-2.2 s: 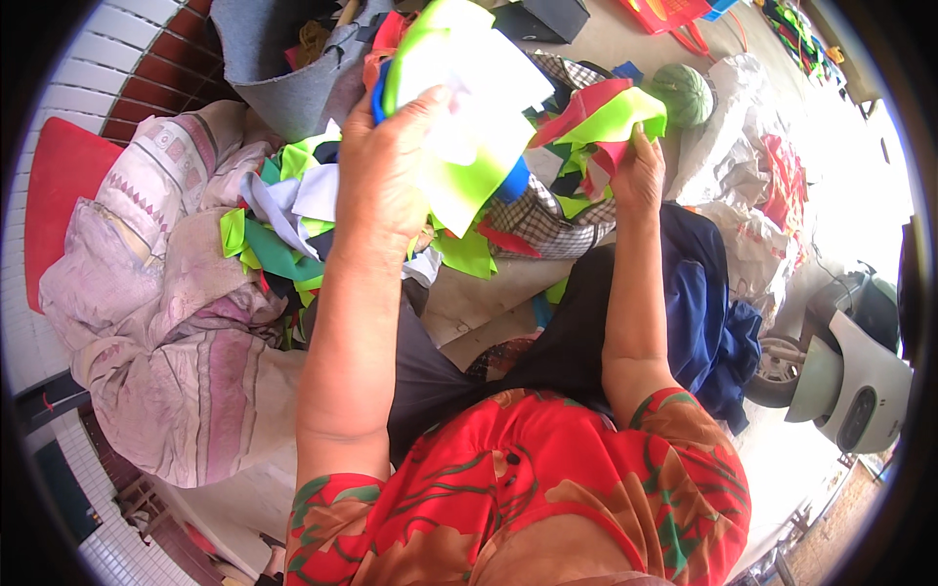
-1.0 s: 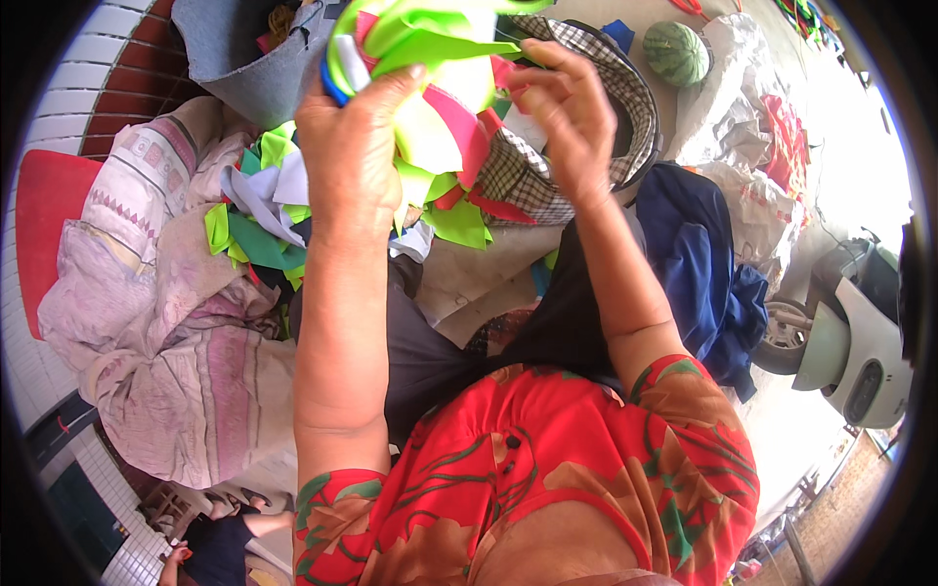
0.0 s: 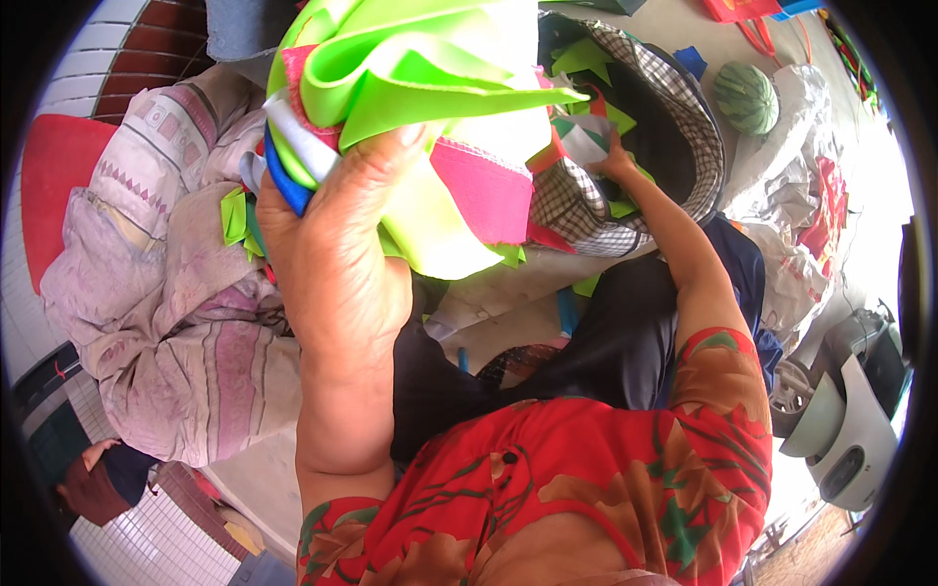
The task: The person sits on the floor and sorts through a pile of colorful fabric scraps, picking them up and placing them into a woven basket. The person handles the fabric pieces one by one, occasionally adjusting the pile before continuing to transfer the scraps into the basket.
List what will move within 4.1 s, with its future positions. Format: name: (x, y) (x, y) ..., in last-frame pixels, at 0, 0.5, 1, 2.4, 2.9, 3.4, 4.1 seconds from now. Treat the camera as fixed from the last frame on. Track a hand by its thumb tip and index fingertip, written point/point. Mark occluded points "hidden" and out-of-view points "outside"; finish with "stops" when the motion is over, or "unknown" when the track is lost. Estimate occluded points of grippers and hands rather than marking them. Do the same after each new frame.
bundle of neon green and multicolored fabric scraps: (418, 117) (459, 80) (427, 103) (485, 103) (542, 146) (549, 170) (553, 136)
dark green and white fabric scraps: (583, 138) (614, 114) (671, 71) (690, 88) (688, 125) (576, 177) (582, 174)
left hand: (414, 121)/(367, 70) (468, 119)/(423, 37) (435, 77)/(379, 24) (482, 99)/(448, 43) (522, 116)/(517, 82) (584, 153)/(567, 99) (538, 140)/(515, 95)
right hand: (584, 170)/(611, 127) (605, 159)/(619, 143) (663, 111)/(671, 91) (677, 110)/(690, 87) (671, 156)/(702, 132) (573, 181)/(598, 185) (685, 150)/(687, 107)

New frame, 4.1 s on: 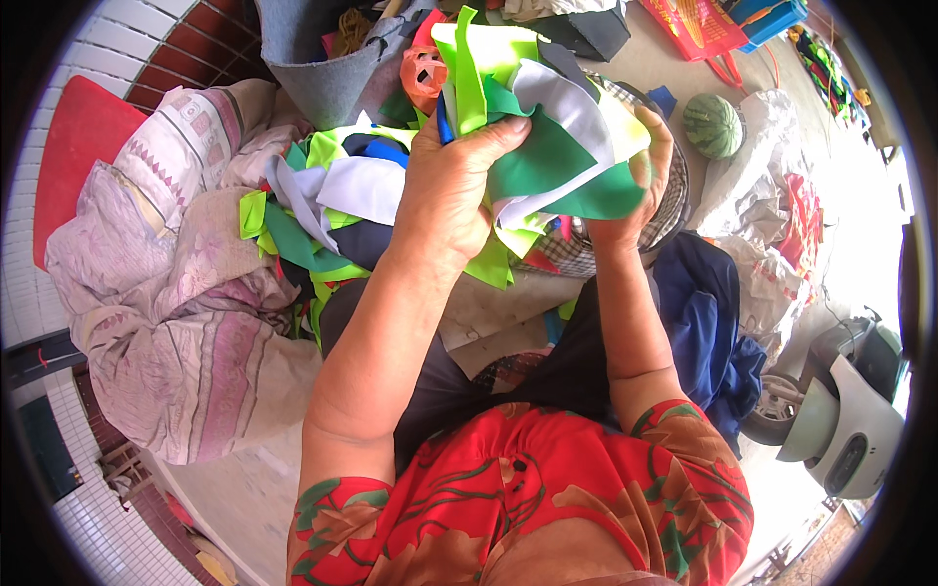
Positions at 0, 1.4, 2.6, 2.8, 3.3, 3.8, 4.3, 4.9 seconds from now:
bundle of neon green and multicolored fabric scraps: (535, 132) (460, 120) (436, 107) (440, 107) (457, 96) (458, 101) (472, 106) (525, 138)
dark green and white fabric scraps: (557, 158) (483, 129) (460, 130) (466, 127) (486, 120) (486, 133) (495, 138) (511, 178)
neon green and gray fabric scraps: hidden (597, 186) (589, 187) (589, 184) (618, 126) (624, 135) (648, 131) (586, 146)
left hand: (525, 125)/(509, 99) (449, 78)/(436, 66) (437, 94)/(418, 66) (454, 83)/(432, 60) (477, 78)/(439, 59) (471, 86)/(443, 64) (501, 107)/(465, 75) (562, 145)/(534, 98)
right hand: (634, 139)/(635, 111) (630, 115)/(631, 103) (600, 198)/(590, 180) (595, 180)/(593, 171) (634, 135)/(627, 124) (660, 128)/(646, 117) (678, 127)/(647, 101) (592, 147)/(601, 111)

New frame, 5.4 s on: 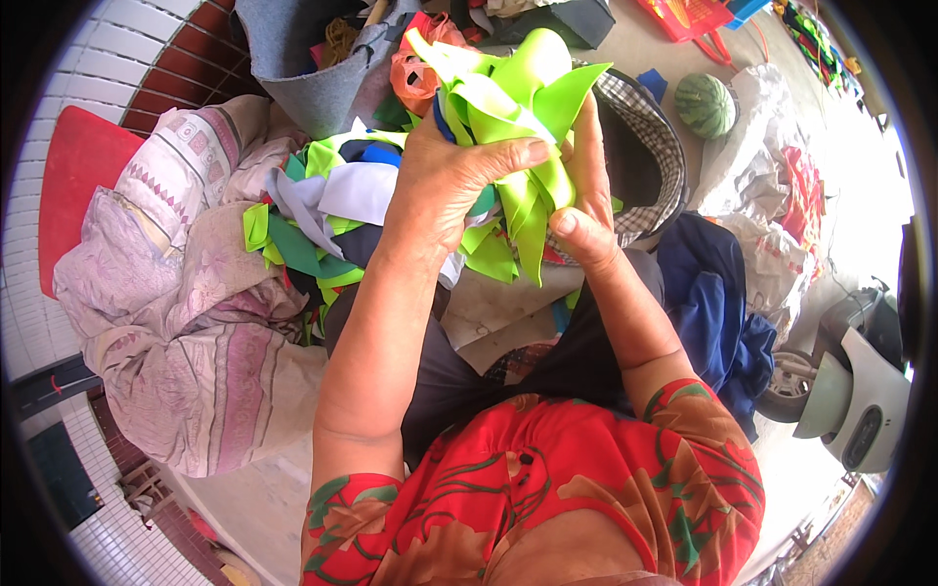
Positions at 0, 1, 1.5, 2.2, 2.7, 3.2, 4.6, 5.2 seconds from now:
bundle of neon green and multicolored fabric scraps: (513, 132) (542, 131) (474, 114) (448, 96) (447, 105) (445, 88) (448, 93) (432, 104)
neon green and gray fabric scraps: (531, 125) (547, 119) (485, 112) (451, 95) (453, 97) (454, 84) (461, 92) (443, 103)
handful of neon green and red fabric scraps: hidden hidden hidden (571, 132) (566, 139) (622, 142) (613, 151) (573, 170)
left hand: (547, 150)/(519, 97) (537, 162)/(514, 109) (484, 113)/(455, 82) (443, 101)/(415, 80) (452, 88)/(424, 63) (451, 87)/(413, 53) (451, 87)/(409, 53) (432, 85)/(393, 53)
right hand: (558, 213)/(562, 90) (509, 183)/(501, 131) (583, 105)/(569, 94) (578, 247)/(561, 219) (586, 175)/(584, 160) (622, 145)/(623, 129) (660, 140)/(651, 128) (667, 144)/(653, 134)

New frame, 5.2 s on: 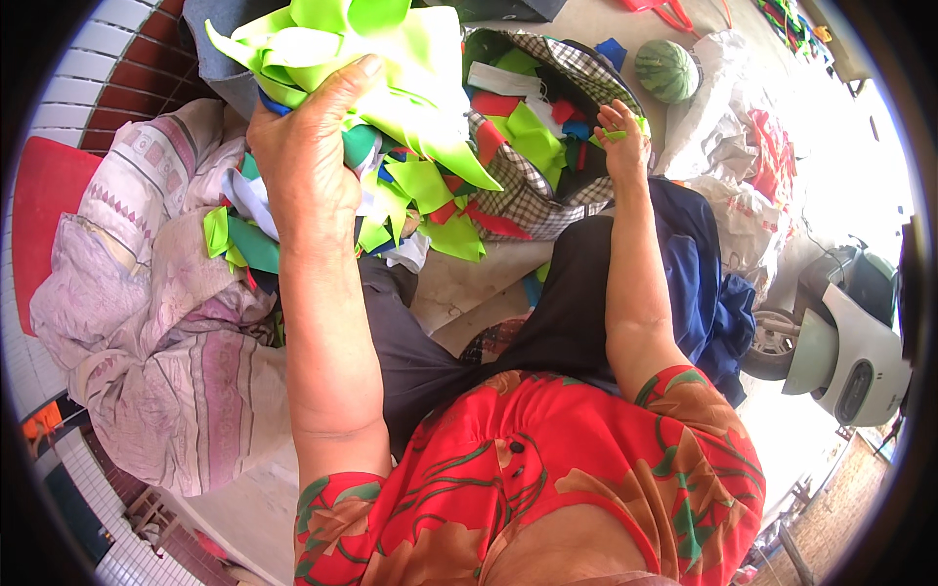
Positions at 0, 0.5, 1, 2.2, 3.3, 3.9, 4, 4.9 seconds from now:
bundle of neon green and multicolored fabric scraps: (374, 81) (376, 82) (455, 65) (286, 199) hidden (309, 190) stops
neon green and gray fabric scraps: (381, 76) (383, 80) (431, 65) hidden hidden hidden hidden hidden
handful of neon green and red fabric scraps: (528, 135) (539, 138) (198, 251) hidden hidden hidden hidden hidden
left hand: (373, 61)/(332, 35) (379, 61)/(339, 35) (429, 76)/(397, 38) (397, 66)/(351, 48) (356, 81)/(318, 53) (358, 114)/(337, 72) (365, 120)/(343, 82) (385, 130)/(369, 112)
right hand: (629, 110)/(614, 101) (552, 141)/(555, 140) (495, 104)/(510, 32) (325, 256)/(282, 216) (457, 192)/(443, 155) (507, 152)/(495, 94) (503, 144)/(490, 89) (509, 103)/(503, 73)

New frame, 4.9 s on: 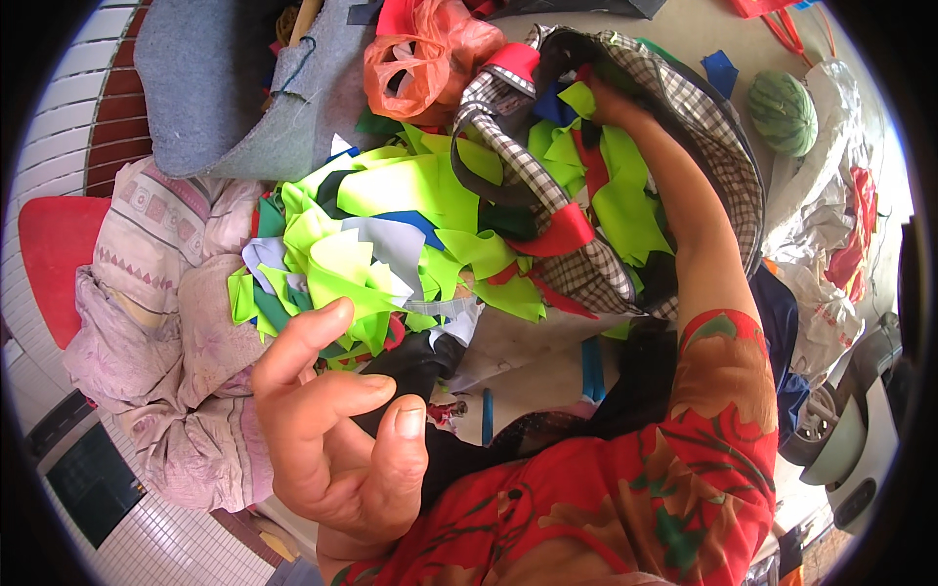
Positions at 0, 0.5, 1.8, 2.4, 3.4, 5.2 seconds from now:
bunch of blue and neon green fabric scraps: hidden hidden (575, 130) (682, 156) (666, 287) (664, 298)
left hand: (397, 412)/(368, 380) (443, 421)/(403, 396) (507, 404)/(480, 373) (606, 442)/(604, 434) (680, 540)/(661, 527) unknown
right hand: (592, 120)/(587, 78) (593, 211)/(570, 185) (598, 131)/(590, 113) (682, 217)/(701, 191) (667, 325)/(702, 305) (668, 331)/(710, 310)

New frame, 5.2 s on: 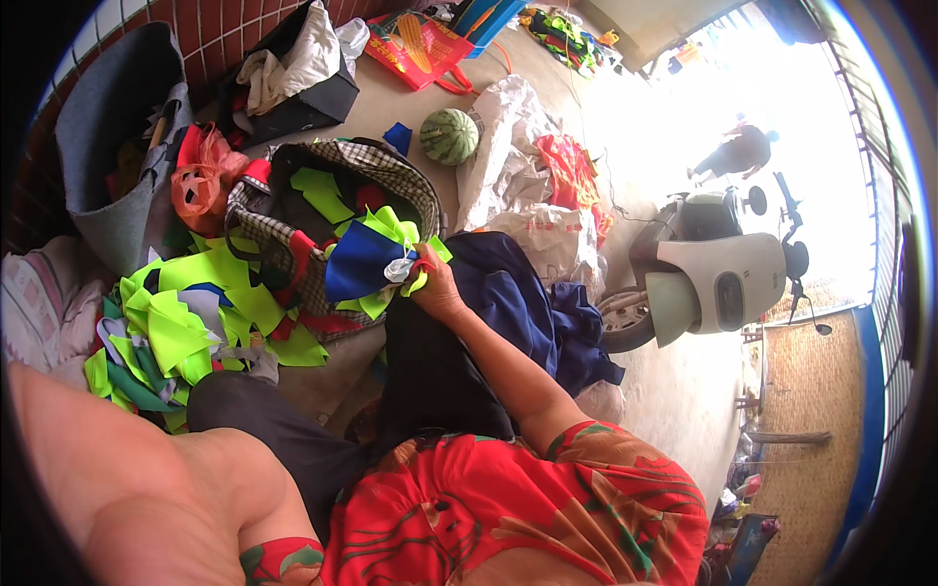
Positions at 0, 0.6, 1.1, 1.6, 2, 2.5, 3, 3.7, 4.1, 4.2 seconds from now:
right hand: (398, 284)/(411, 249) (399, 284)/(410, 250) (410, 286)/(416, 256) (402, 282)/(408, 252) (397, 270)/(406, 248) (416, 277)/(422, 247) (411, 278)/(415, 250) (390, 283)/(397, 254) stops

